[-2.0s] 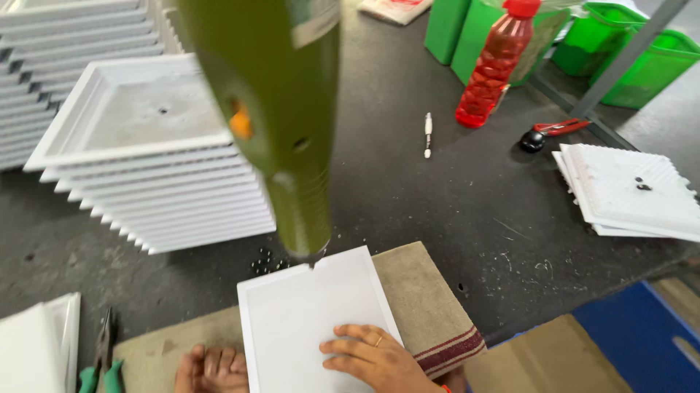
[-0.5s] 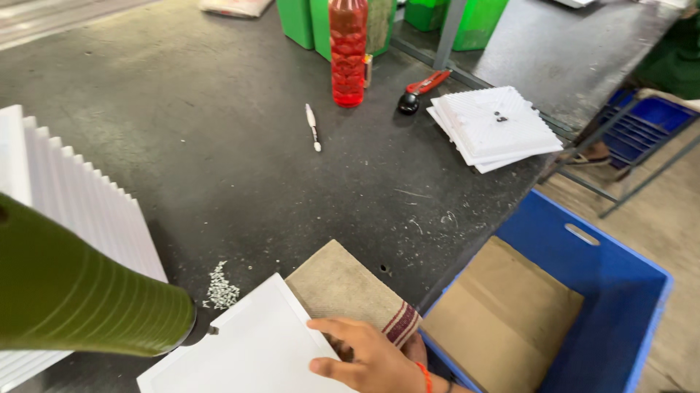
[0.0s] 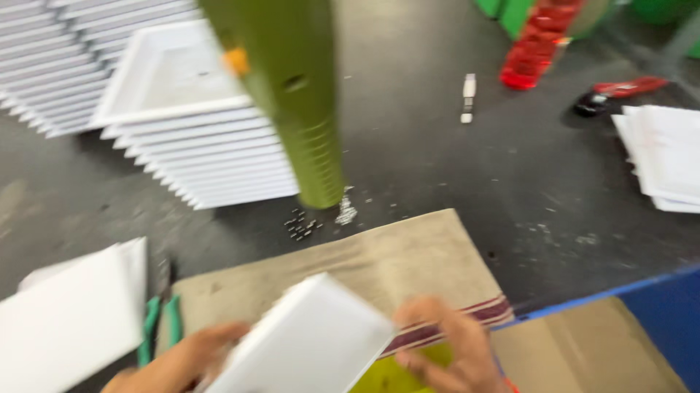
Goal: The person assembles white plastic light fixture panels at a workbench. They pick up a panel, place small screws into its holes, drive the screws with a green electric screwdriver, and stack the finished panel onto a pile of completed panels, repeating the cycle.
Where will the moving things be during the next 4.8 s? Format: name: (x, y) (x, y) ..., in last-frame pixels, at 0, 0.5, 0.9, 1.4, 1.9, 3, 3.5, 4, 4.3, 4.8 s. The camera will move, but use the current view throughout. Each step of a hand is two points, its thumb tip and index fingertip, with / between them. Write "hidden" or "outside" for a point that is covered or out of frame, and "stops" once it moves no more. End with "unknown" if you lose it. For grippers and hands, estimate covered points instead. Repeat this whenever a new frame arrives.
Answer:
white square light panel: (306, 347) (359, 292) (366, 287) (378, 328) (378, 318) (369, 316) (380, 296) (377, 293) (375, 295) (372, 296)
green electric screwdriver: (287, 71) (287, 71) (287, 71) (287, 71) (287, 71) (287, 71) (287, 71) (536, 136) (549, 160) (538, 160)
small silver screw: hidden hidden hidden hidden hidden (374, 310) (384, 297) (380, 296) stops
left hand: (246, 361)/(236, 334) (311, 330)/(299, 281) (336, 316)/(311, 284) (339, 371)/(313, 334) (345, 357)/(314, 321) (348, 338)/(318, 305) (348, 327)/(321, 292) stops
right hand: (393, 359)/(395, 307) (397, 308)/(395, 269) (400, 187)/(387, 177) (363, 193)/(361, 190) (401, 250)/(381, 247) (384, 314)/(386, 307) (416, 181)/(424, 122) (445, 165)/(452, 123) (485, 197)/(488, 149) (471, 200)/(468, 152)

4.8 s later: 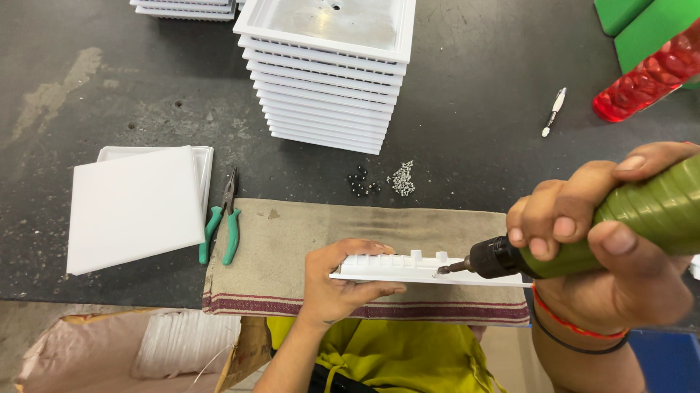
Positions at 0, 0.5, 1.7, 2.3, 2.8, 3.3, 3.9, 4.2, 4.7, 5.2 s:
white square light panel: (429, 271) (428, 270) (434, 267) (433, 262) (398, 246) (392, 236) (417, 248) (424, 256) (429, 281) (431, 300)
green electric screwdriver: (651, 210) (630, 199) (533, 110) (540, 96) (695, 81) (631, 112) stops
left hand: (397, 288)/(382, 252) (399, 289)/(383, 254) (402, 282)/(388, 250) (402, 276)/(387, 245) (347, 252)/(326, 230) (325, 265)/(341, 247) (396, 263)/(383, 229) (391, 273)/(377, 243) (392, 297)/(375, 262) (390, 324)/(378, 284)
right hand: (616, 234)/(626, 190) (578, 222)/(592, 181) (499, 183)/(519, 125) (498, 184)/(515, 123) (638, 175)/(633, 130) (436, 285)/(438, 260) (459, 264)/(452, 232) (439, 181)/(435, 173) (414, 192)/(414, 186) (411, 192)/(410, 187)

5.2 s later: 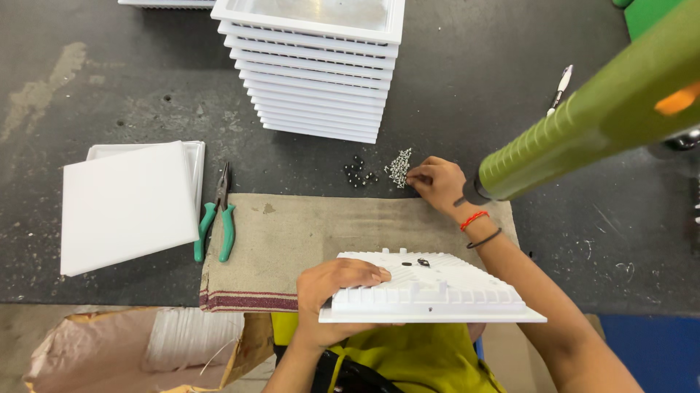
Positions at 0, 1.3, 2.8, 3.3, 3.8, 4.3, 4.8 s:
white square light panel: (431, 294) (416, 270) (430, 257) (428, 257) (429, 258) (434, 255) (434, 252)
green electric screwdriver: (623, 104) (623, 104) (670, 197) (663, 202) (641, 190) (603, 166) (624, 118)
left hand: (389, 318)/(375, 279) (397, 289)/(377, 256) (399, 276)/(379, 243) (399, 277)/(381, 244) (401, 276)/(382, 243) (406, 274)/(386, 242) (403, 269)/(383, 236)
right hand: (410, 181)/(410, 175) (456, 281)/(439, 271) (662, 203)/(658, 167) (658, 229)/(654, 181) (609, 223)/(626, 162) (558, 199)/(588, 132) (569, 177)/(572, 119)

